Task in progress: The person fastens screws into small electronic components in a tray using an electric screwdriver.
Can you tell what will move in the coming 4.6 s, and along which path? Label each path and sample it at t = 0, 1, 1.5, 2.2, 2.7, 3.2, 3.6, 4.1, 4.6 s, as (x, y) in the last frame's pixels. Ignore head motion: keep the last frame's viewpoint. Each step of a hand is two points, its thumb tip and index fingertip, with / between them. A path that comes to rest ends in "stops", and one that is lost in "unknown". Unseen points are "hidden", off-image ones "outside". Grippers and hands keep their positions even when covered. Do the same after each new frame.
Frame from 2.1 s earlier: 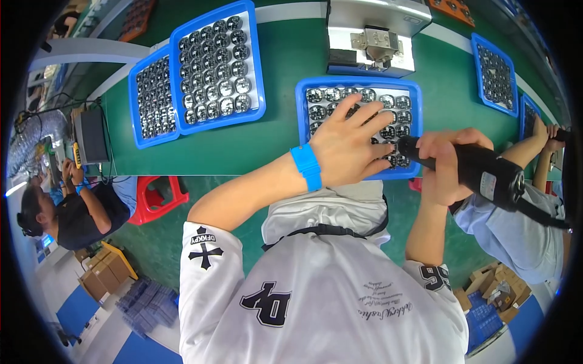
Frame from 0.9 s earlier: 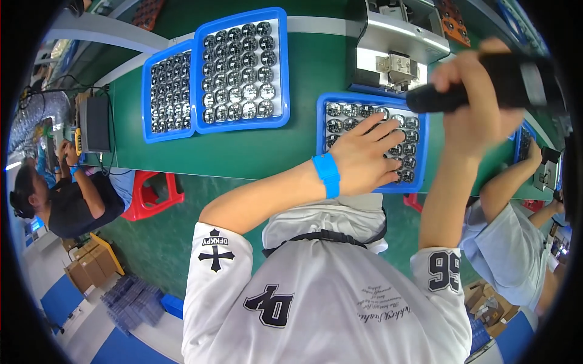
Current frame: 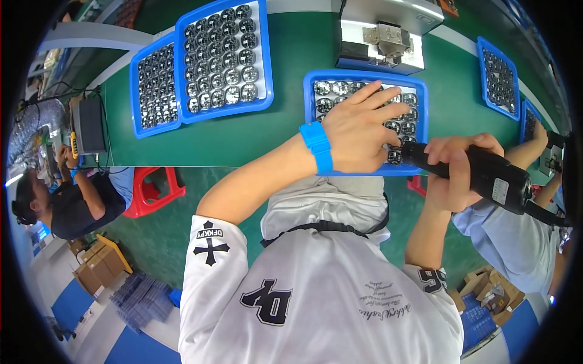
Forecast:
black electric screwdriver: (472, 171) (507, 172) (465, 9) (476, 188) (471, 188) (469, 188) (470, 187) (473, 186) (475, 172)
right hand: (457, 147)/(480, 136) (484, 141)/(511, 121) (482, 22)/outside (462, 169)/(486, 155) (450, 162)/(472, 154) (451, 165)/(474, 156) (451, 165)/(471, 155) (458, 167)/(479, 152) (482, 164)/(493, 146)

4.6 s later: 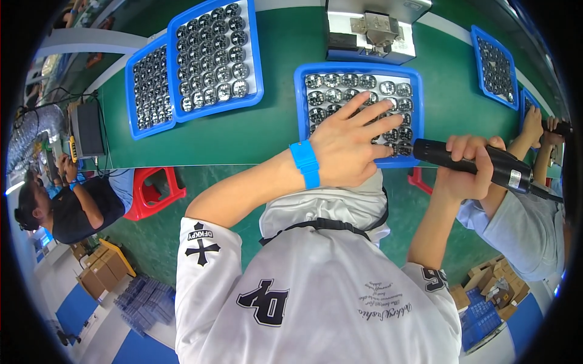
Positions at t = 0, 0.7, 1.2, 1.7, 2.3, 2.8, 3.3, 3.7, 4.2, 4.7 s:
black electric screwdriver: (475, 162) (473, 164) (469, 169) (473, 166) (465, 176) (458, 183) (461, 181) (490, 169) outside (504, 104)
right hand: (481, 153)/(492, 134) (491, 174)/(487, 127) (493, 226)/(475, 131) (503, 217)/(485, 128) (485, 241)/(462, 142) (470, 255)/(460, 144) (477, 248)/(459, 149) (518, 232)/(488, 115) outside (487, 75)/(504, 37)

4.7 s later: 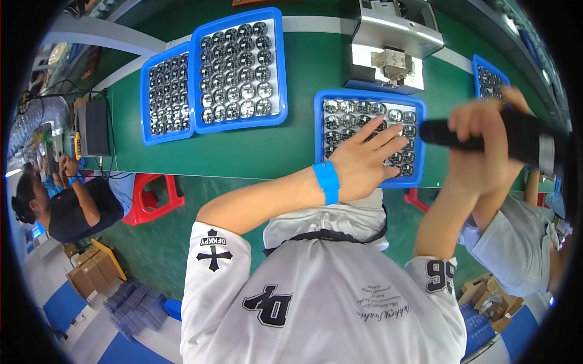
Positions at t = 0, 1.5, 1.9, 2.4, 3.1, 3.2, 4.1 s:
black electric screwdriver: (496, 136) (447, 216) (469, 215) (483, 53) (498, 125) (494, 126) (480, 112)
left hand: (379, 177)/(394, 172) (378, 175)/(392, 172) (378, 175)/(391, 172) (386, 184)/(395, 177) (388, 147)/(406, 131) (394, 142)/(408, 129) (399, 149)/(404, 134)
right hand: (485, 113)/(503, 80) (422, 192)/(442, 190) (454, 198)/(476, 188) (460, 28)/(470, 10) (486, 102)/(499, 87) (482, 105)/(494, 92) (458, 90)/(471, 79)

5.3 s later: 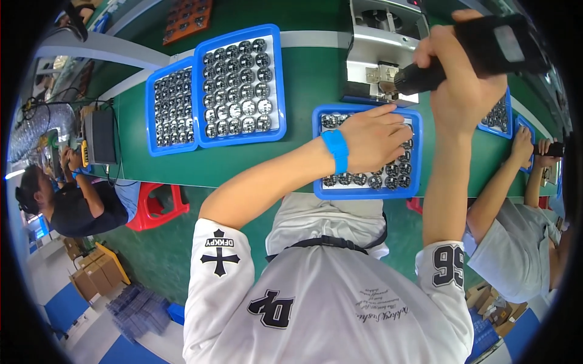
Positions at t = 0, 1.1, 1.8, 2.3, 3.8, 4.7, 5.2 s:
black electric screwdriver: (469, 55) (475, 131) (469, 130) (467, 133) (490, 159) (472, 138) (489, 148)
left hand: (401, 153)/(406, 136) (387, 137)/(402, 120) (384, 142)/(402, 122) (388, 138)/(404, 123) (397, 164)/(406, 145) unknown
right hand: (440, 33)/(452, 16) (454, 111)/(469, 98) (446, 112)/(461, 98) (441, 113)/(458, 105) (472, 135)/(491, 121) (447, 117)/(464, 110) (469, 124)/(488, 104)

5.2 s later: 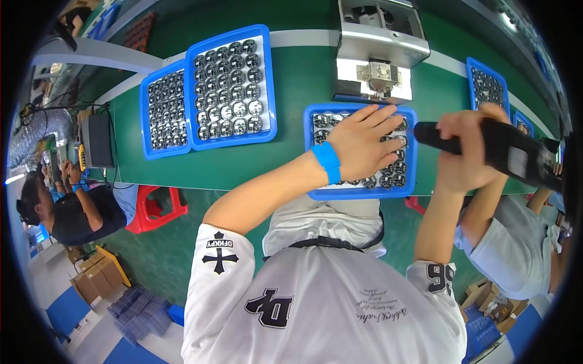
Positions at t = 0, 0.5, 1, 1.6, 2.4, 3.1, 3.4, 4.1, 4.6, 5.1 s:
black electric screwdriver: (486, 146) (454, 42) (494, 104) (454, 51) (442, 32) (503, 148) (481, 154) (461, 150) (459, 157) (453, 38)
right hand: (464, 120)/(484, 99) (426, 23)/(441, 7) (478, 73)/(489, 49) (417, 29)/(429, 13) (411, 14)/outside (486, 126)/(503, 106) (465, 133)/(482, 119) (432, 128)/(450, 119) (430, 132)/(449, 125) (419, 18)/(437, 4)

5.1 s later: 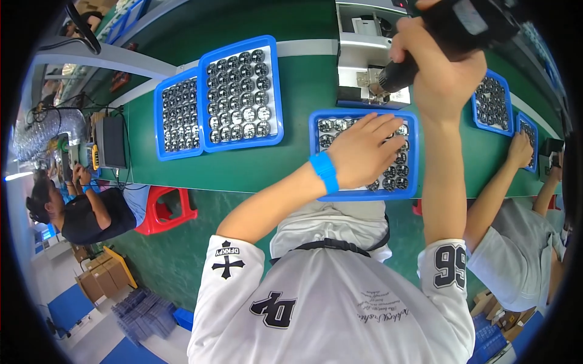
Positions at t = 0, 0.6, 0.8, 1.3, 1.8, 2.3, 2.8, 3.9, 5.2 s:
black electric screwdriver: (445, 41) (488, 140) (484, 171) (470, 160) (465, 149) (483, 111) (431, 35) (460, 173) (438, 47)
left hand: (391, 159)/(401, 142) (383, 175)/(395, 155) (392, 177)/(401, 160) (394, 175)/(400, 163) (394, 176)/(401, 162) (393, 173)/(401, 161) (394, 173)/(400, 161) (396, 174)/(403, 161) (377, 177)/(381, 167)
right hand: (412, 24)/(429, 9) (466, 116)/(482, 92) (469, 149)/(489, 132) (449, 138)/(469, 128) (437, 129)/(455, 119) (457, 85)/(471, 59) (397, 22)/(404, 9) (437, 150)/(453, 142) (407, 36)/(416, 22)

